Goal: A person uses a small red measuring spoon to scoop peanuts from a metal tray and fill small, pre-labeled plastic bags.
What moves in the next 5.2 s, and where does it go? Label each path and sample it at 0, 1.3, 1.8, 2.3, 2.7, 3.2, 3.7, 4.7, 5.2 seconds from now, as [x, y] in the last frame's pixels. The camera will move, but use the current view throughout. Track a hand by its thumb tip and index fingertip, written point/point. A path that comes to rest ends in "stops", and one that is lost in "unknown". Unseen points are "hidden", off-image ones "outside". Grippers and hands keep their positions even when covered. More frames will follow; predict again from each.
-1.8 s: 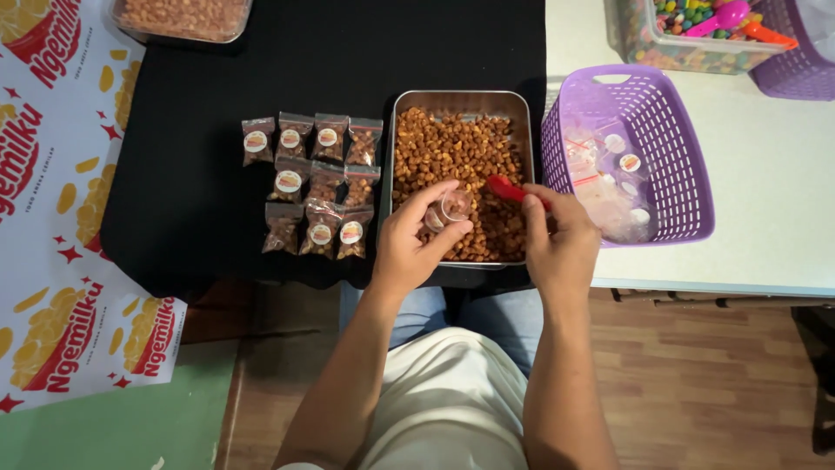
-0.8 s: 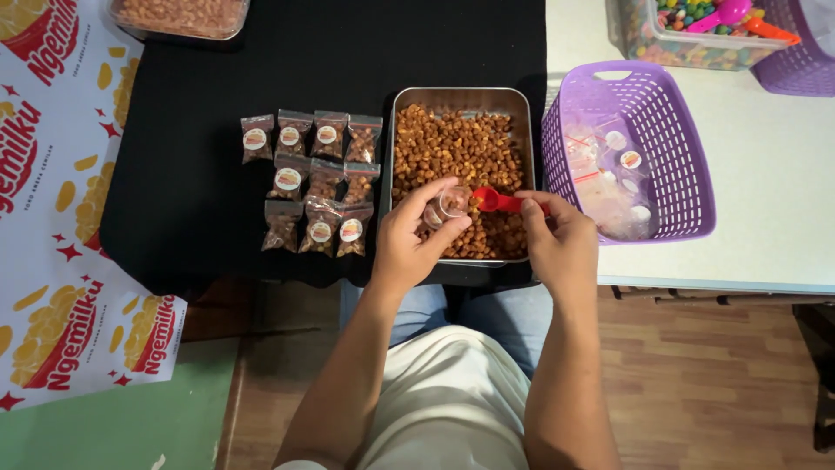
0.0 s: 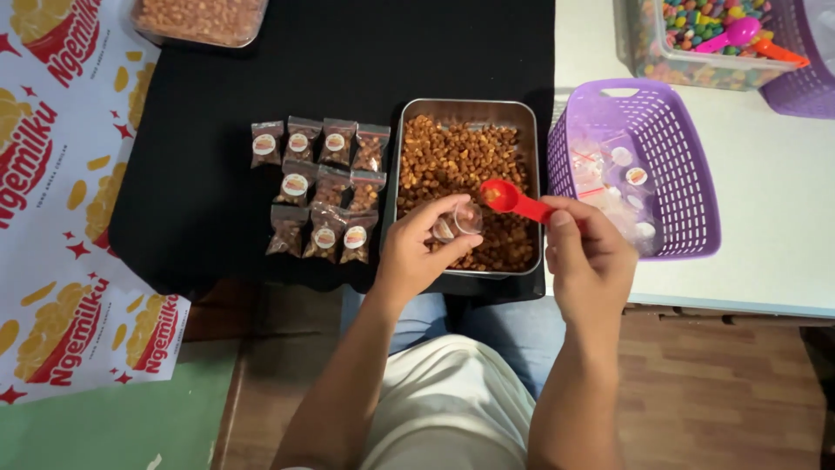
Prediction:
red measuring spoon: [524, 205] [498, 216] stops
small labeled plastic bag: [457, 223] [460, 229] [470, 264] [483, 266] [476, 270] [475, 257] [439, 193] [443, 207] [459, 207]
left hand: [481, 239]/[468, 198] [481, 247]/[469, 201] [475, 244]/[474, 235] [483, 244]/[487, 231] [474, 243]/[478, 237] [485, 253]/[485, 237] [459, 197]/[452, 180] [459, 208]/[446, 202] [462, 185]/[463, 181]
right hand: [559, 212]/[546, 199] [479, 227]/[480, 209] [495, 241]/[492, 233] [505, 239]/[501, 238] [491, 243]/[492, 241] [495, 239]/[493, 232] [508, 232]/[502, 224] [506, 232]/[500, 226] [494, 234]/[492, 221]

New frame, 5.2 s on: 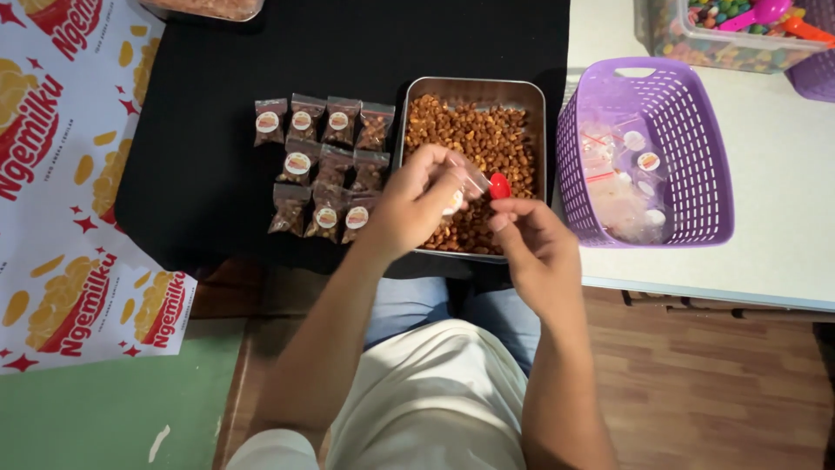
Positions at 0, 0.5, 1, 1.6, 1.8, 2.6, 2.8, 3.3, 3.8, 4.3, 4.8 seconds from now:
small labeled plastic bag: [462, 191] [488, 222] [496, 242] [491, 244] [500, 242] [493, 254] [492, 247] [479, 253] [482, 253] [478, 256] [482, 263]
left hand: [465, 168]/[467, 165] [488, 195]/[491, 192] [507, 218]/[502, 212] [502, 225]/[498, 217] [501, 226]/[500, 212] [493, 226]/[494, 218] [494, 230]/[495, 216] [481, 235]/[482, 223] [480, 234]/[482, 223] [481, 231]/[479, 236] [482, 240]/[482, 242]
right hand: [497, 219]/[496, 206] [517, 210]/[517, 210] [515, 218]/[517, 212] [512, 223]/[510, 214] [528, 218]/[524, 222] [518, 223]/[509, 229] [517, 223]/[511, 230] [504, 225]/[501, 230] [505, 229]/[504, 229] [492, 231]/[493, 236] [498, 239]/[492, 241]

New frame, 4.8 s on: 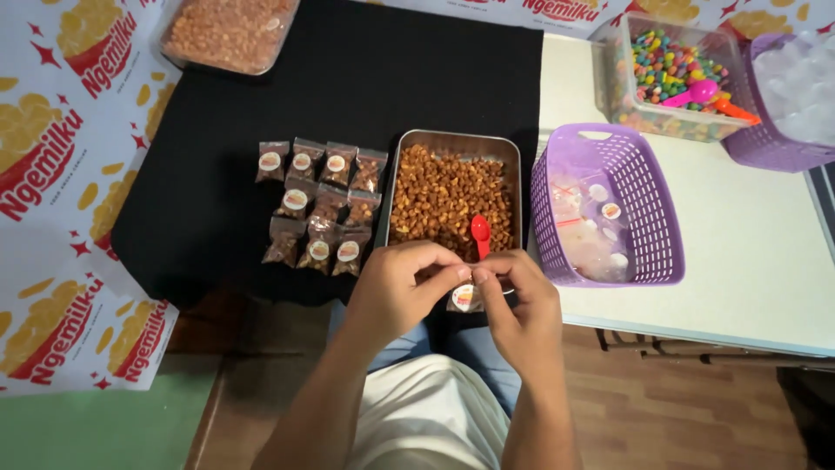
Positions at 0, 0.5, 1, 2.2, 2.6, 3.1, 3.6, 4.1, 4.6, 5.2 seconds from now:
small labeled plastic bag: [466, 291] [466, 286] [470, 272] [264, 189] stops
small labeled plastic bag: [611, 210] [611, 210] [611, 210] [611, 210] [611, 210] hidden hidden hidden [634, 188] [500, 269]
left hand: [466, 268]/[467, 270] [469, 261]/[472, 264] [471, 295]/[457, 270] [257, 189]/[244, 194] [352, 195]/[355, 213] [485, 238]/[459, 275] [468, 237]/[447, 274] [469, 239]/[453, 274] [481, 237]/[471, 263] [487, 255]/[487, 244]
right hand: [480, 269]/[475, 270] [479, 267]/[476, 266] [495, 259]/[488, 256] [563, 264]/[558, 254] [644, 207]/[640, 198] [614, 207]/[613, 177] [612, 206]/[605, 177] [623, 190]/[622, 169] [618, 185]/[635, 177] [491, 278]/[515, 212]

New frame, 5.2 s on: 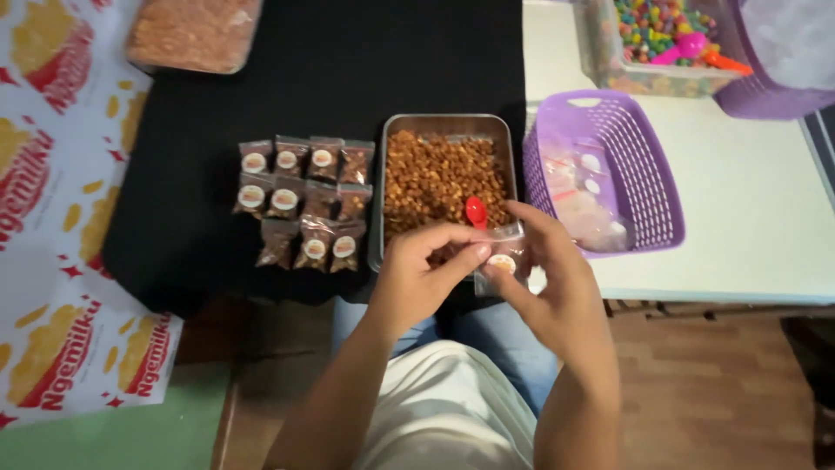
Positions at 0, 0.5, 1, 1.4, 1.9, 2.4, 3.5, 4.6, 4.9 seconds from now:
small labeled plastic bag: [502, 258] [501, 278] [496, 298] [486, 240] [484, 229] [469, 242] [478, 243] [473, 229] [474, 234]
left hand: [488, 246]/[487, 234] [466, 260]/[469, 257] [479, 295]/[482, 287] [467, 257]/[468, 249] [469, 250]/[479, 245] [474, 256]/[479, 251] [485, 263]/[489, 257] [479, 248]/[474, 249] [486, 262]/[480, 205]
right hand: [494, 268]/[513, 199] [505, 284]/[500, 278] [507, 308]/[502, 308] [507, 258]/[523, 240] [480, 253]/[487, 245] [490, 250]/[483, 249] [500, 247]/[497, 243] [497, 238]/[490, 241] [490, 228]/[483, 231]

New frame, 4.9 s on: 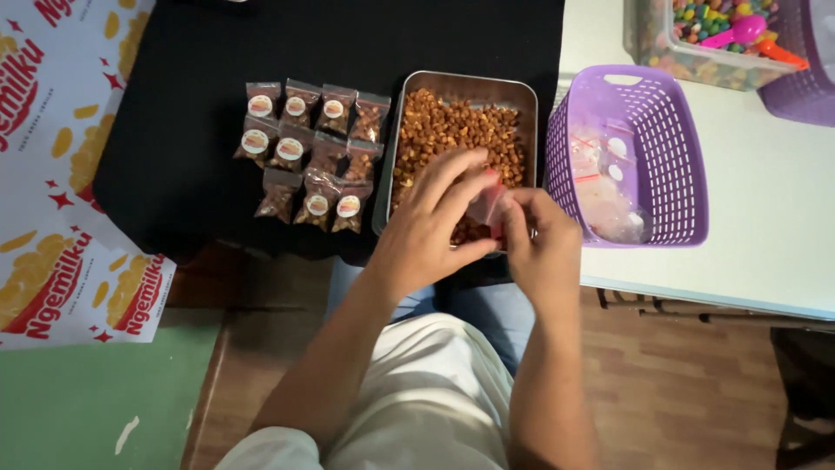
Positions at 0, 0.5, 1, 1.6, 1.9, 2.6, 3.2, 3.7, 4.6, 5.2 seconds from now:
red measuring spoon: [496, 213] [496, 213] [496, 213] [496, 213] [496, 213] [496, 213] [496, 213] [496, 213] [494, 192] [508, 96]
small labeled plastic bag: [487, 205] [472, 204] [465, 205] [449, 226] [446, 233] [465, 190] [465, 172] [463, 190] [431, 174] [437, 169]
left hand: [496, 236]/[500, 173] [485, 216]/[495, 170] [494, 221]/[490, 177] [466, 190]/[485, 224] [466, 192]/[482, 244] [476, 196]/[479, 162] [493, 181]/[489, 142] [489, 217]/[485, 163] [451, 190]/[441, 153] [454, 181]/[443, 149]
right hand: [506, 200]/[497, 202] [491, 187]/[495, 196] [490, 188]/[491, 204] [489, 213]/[484, 196] [481, 241]/[476, 228] [494, 180]/[489, 181] [495, 179]/[489, 171] [492, 189]/[485, 187] [493, 228]/[507, 219] [496, 145]/[499, 115]

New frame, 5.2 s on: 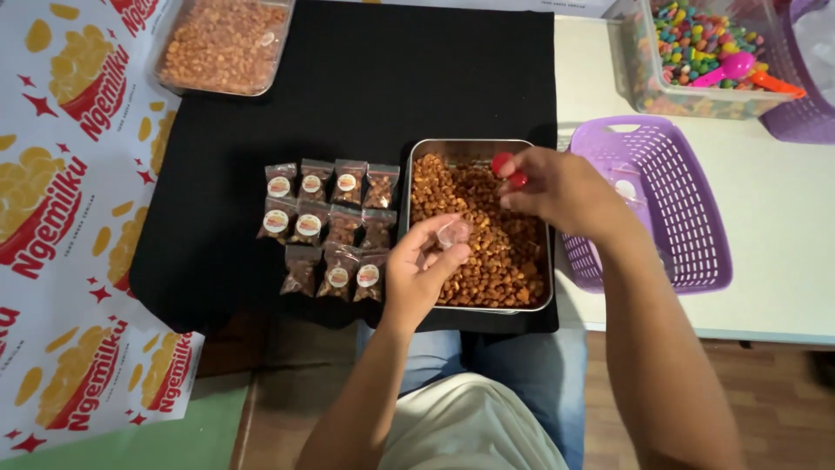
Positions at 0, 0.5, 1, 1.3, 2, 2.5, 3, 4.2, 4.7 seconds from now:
red measuring spoon: [510, 172] [512, 151] [513, 198] [520, 218] [543, 238] [526, 249] [517, 253] [517, 262] [569, 258]
small labeled plastic bag: [449, 238] [450, 243] [449, 242] [450, 248] [465, 260] [466, 265] [467, 267] [467, 268] [462, 263]
left hand: [466, 249]/[452, 218] [471, 255]/[457, 224] [476, 253]/[459, 221] [475, 257]/[459, 225] [487, 267]/[472, 234] [494, 275]/[478, 238] [491, 272]/[482, 236] [493, 273]/[477, 238] [482, 265]/[470, 235]
right hand: [504, 211]/[503, 181] [504, 156]/[512, 158] [510, 187]/[512, 210] [534, 202]/[519, 210] [573, 225]/[553, 224] [550, 232]/[531, 238] [532, 244]/[518, 243] [535, 257]/[518, 250] [586, 256]/[572, 248]

